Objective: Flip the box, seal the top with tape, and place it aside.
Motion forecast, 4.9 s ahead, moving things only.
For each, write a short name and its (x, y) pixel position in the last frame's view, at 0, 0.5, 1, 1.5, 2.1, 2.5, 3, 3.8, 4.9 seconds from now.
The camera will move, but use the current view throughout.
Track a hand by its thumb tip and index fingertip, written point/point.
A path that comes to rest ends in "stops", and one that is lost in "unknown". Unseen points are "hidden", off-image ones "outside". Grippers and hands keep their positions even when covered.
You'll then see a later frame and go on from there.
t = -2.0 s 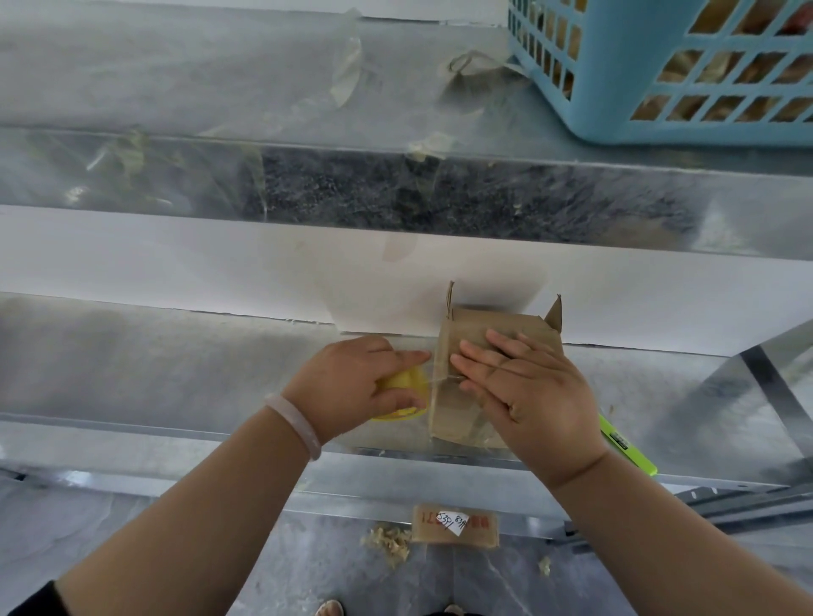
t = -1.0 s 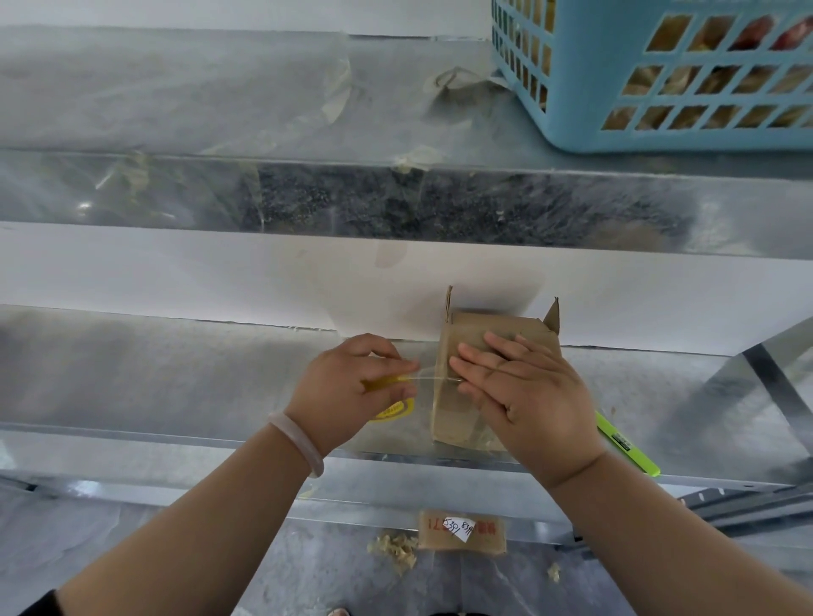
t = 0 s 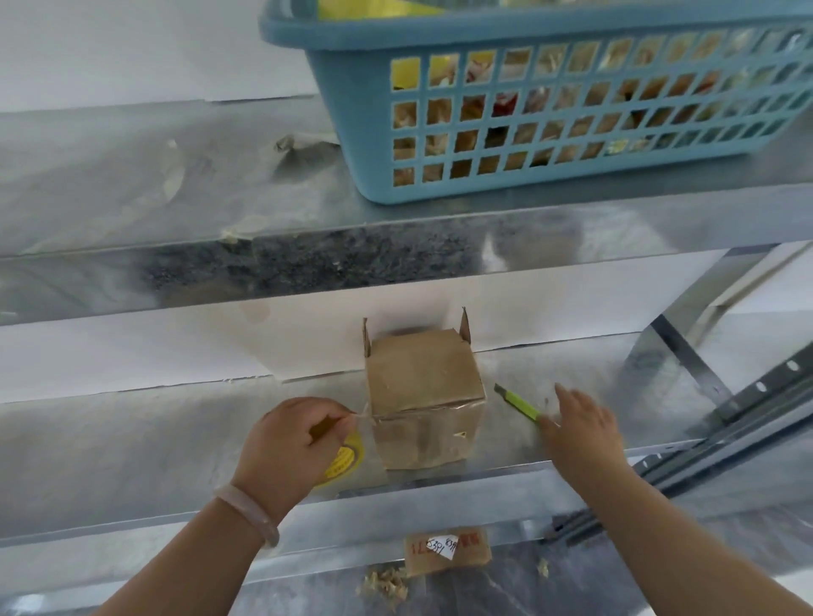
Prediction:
yellow tape roll: (334, 452) (330, 468) (332, 466) (338, 453) (308, 409) (269, 421) (270, 436) stops
green utility knife: (523, 406) (515, 437) (333, 453) (344, 443) (377, 486) (539, 399) (551, 441) stops
left hand: (352, 417)/(353, 425) (352, 431)/(355, 431) (350, 427)/(343, 432) (351, 421)/(346, 432) (310, 390)/(308, 397) (300, 447)/(298, 454) (403, 397)/(396, 352) (404, 374)/(365, 332) (431, 399)/(437, 372)
right hand: (543, 413)/(554, 385) (536, 485)/(529, 461) (376, 508)/(364, 435) (387, 503)/(380, 423) (402, 536)/(394, 474) (562, 426)/(558, 411) (474, 403)/(480, 352) (482, 375)/(491, 333) (454, 398)/(448, 367)

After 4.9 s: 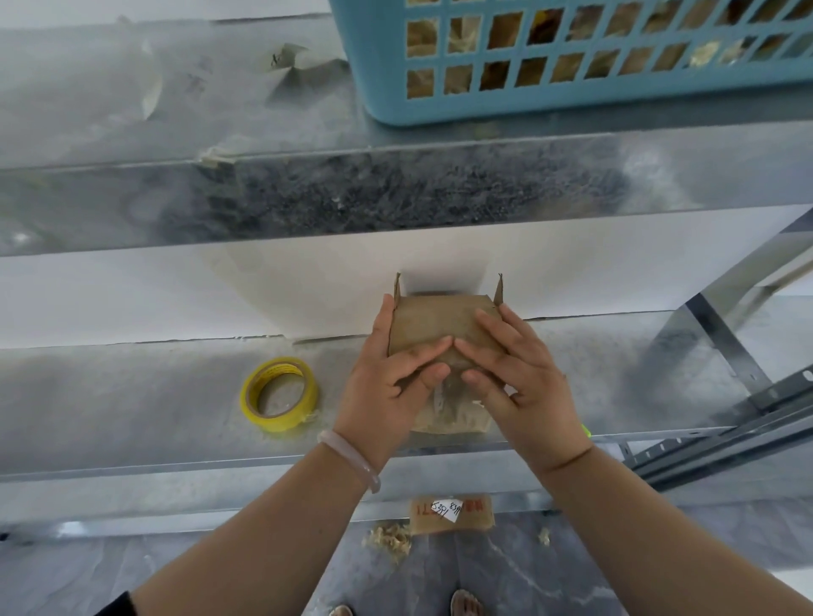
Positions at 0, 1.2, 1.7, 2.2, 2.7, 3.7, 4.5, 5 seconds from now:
small brown cardboard box: (446, 359) (448, 359) (422, 378) (411, 367) (413, 363) (421, 364) (419, 393) (419, 404)
left hand: (443, 367)/(451, 339) (412, 344)/(392, 306) (348, 362)/(360, 355) (372, 370)/(359, 322) (394, 358)/(373, 314) (381, 353)/(343, 325) (326, 416)/(355, 398) (374, 404)/(348, 372)
right hand: (467, 368)/(462, 334) (497, 345)/(506, 305) (459, 336)/(456, 287) (448, 340)/(452, 309) (420, 352)/(439, 322) (466, 347)/(469, 328) (522, 405)/(491, 407) (461, 400)/(480, 370)

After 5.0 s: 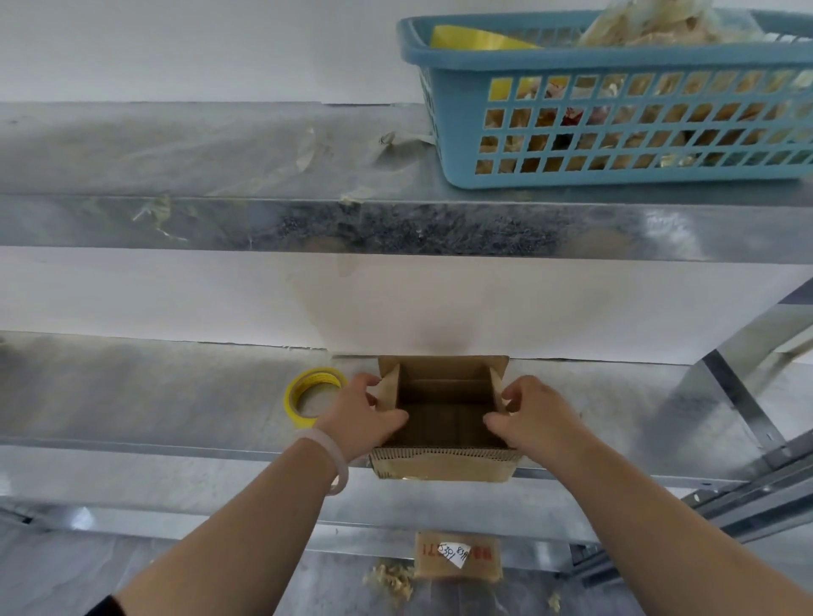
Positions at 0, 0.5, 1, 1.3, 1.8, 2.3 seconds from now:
small brown cardboard box: (443, 418) (370, 390) (26, 444) outside outside outside
left hand: (405, 411)/(384, 382) (276, 389)/(286, 393) outside outside outside outside
right hand: (482, 417)/(501, 394) (451, 365)/(446, 377) (130, 377)/(139, 386) outside/(9, 374) outside outside

